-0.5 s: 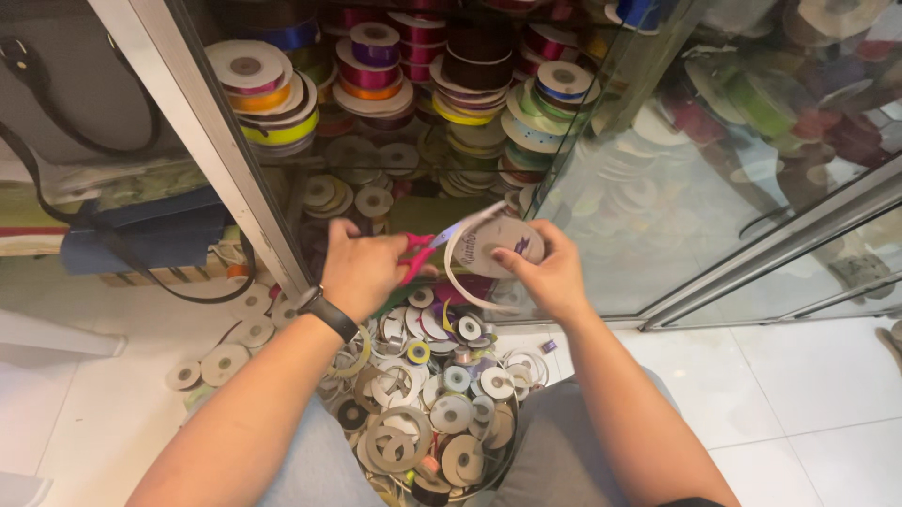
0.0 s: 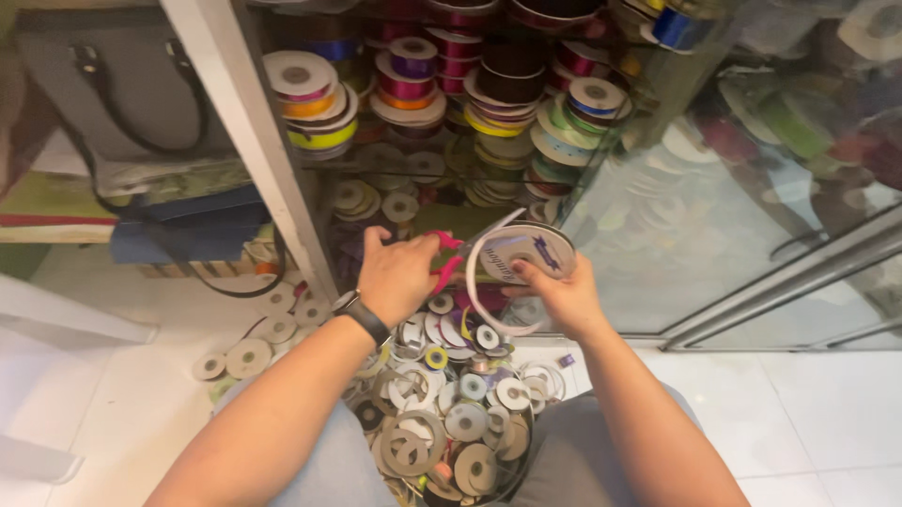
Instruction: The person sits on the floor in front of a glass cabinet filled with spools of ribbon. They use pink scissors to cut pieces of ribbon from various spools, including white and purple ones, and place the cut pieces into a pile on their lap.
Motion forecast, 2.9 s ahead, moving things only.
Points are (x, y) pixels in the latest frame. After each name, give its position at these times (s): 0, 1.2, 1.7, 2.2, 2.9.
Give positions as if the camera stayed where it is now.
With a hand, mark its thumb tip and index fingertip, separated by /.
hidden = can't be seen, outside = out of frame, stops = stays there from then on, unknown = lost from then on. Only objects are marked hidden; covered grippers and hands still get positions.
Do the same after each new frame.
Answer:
white cardboard ribbon spool with purple print: (526, 256) (532, 251) (521, 261) (515, 273) (511, 282)
left hand: (443, 273)/(435, 259) (468, 282)/(443, 281) (432, 271)/(427, 258) (419, 266)/(415, 255) (424, 273)/(423, 255)
right hand: (512, 263)/(521, 247) (505, 250)/(512, 228) (506, 262)/(510, 257) (506, 285)/(510, 272) (502, 296)/(502, 280)

